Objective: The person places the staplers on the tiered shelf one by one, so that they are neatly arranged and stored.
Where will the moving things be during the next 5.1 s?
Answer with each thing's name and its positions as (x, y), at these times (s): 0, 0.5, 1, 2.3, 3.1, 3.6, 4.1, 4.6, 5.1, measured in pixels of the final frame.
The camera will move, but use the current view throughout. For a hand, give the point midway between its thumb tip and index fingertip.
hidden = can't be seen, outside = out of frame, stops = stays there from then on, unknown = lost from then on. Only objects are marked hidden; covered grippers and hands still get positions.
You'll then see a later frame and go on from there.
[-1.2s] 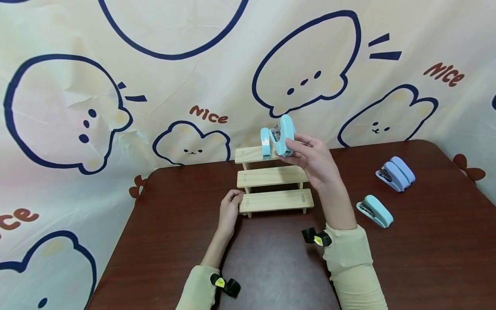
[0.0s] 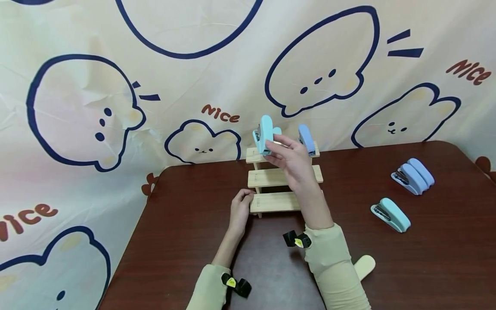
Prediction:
turquoise stapler: (264, 135) (252, 140) (251, 143) stops
right hand: (262, 139) (250, 143) (248, 147) (246, 150) stops

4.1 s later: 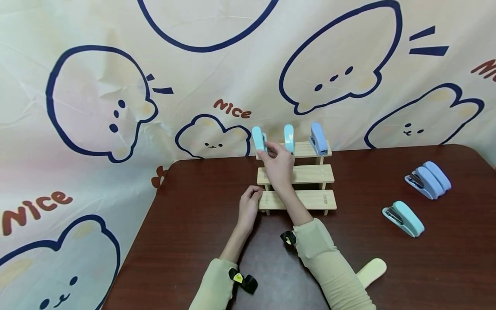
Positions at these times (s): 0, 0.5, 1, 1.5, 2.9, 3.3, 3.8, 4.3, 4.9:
periwinkle blue stapler: (425, 183) (425, 183) (425, 183) (425, 183) (425, 183) (425, 183) (426, 183) (413, 185) (376, 190)
right hand: (256, 146) (256, 146) (256, 147) (257, 148) (396, 154) (436, 161) (442, 173) (413, 187) (372, 193)

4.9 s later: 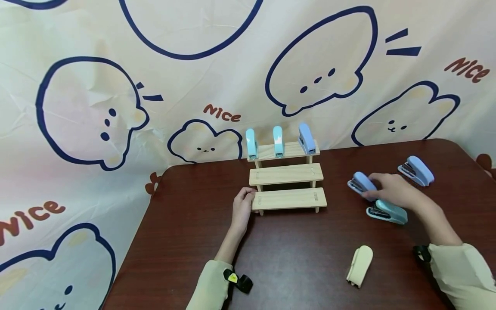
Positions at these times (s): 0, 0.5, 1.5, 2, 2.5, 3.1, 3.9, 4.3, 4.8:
periwinkle blue stapler: (363, 185) (351, 185) (356, 168) (366, 171) (366, 173) (356, 169) (355, 169) (348, 169) (333, 168)
right hand: (360, 188) (349, 187) (351, 165) (351, 161) (357, 157) (353, 160) (351, 160) (346, 160) (332, 160)

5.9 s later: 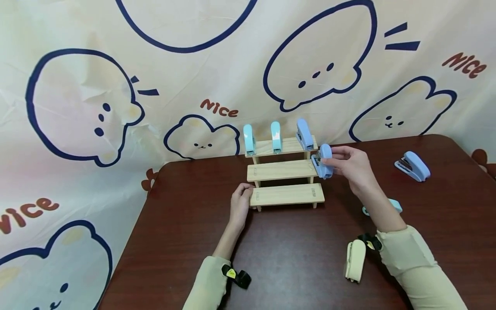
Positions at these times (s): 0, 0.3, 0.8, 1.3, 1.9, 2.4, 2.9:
right hand: (321, 155) (320, 155) (317, 155) (314, 156) (313, 158) (321, 152) (359, 143)

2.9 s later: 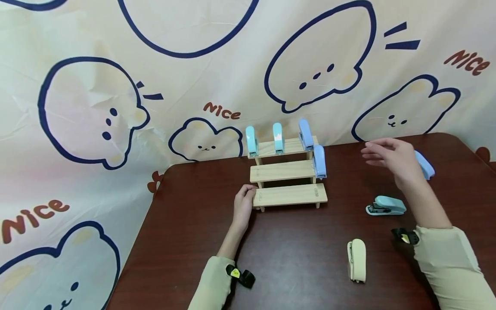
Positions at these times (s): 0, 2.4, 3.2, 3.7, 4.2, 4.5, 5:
periwinkle blue stapler: (424, 165) (407, 166) (369, 169) (362, 181) (364, 186) (365, 189) (365, 181)
right hand: (360, 143) (405, 166) (365, 168) (363, 170) (353, 173) (357, 169) (359, 166)

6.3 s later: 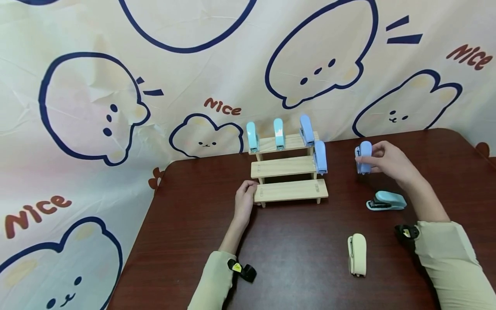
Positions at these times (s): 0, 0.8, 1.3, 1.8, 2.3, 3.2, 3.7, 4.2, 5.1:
periwinkle blue stapler: (363, 158) (366, 147) (365, 142) (363, 138) (354, 136) (326, 132) (309, 139) (296, 151) (293, 161)
right hand: (358, 154) (365, 142) (364, 137) (363, 133) (354, 131) (324, 129) (304, 136) (292, 149) (287, 160)

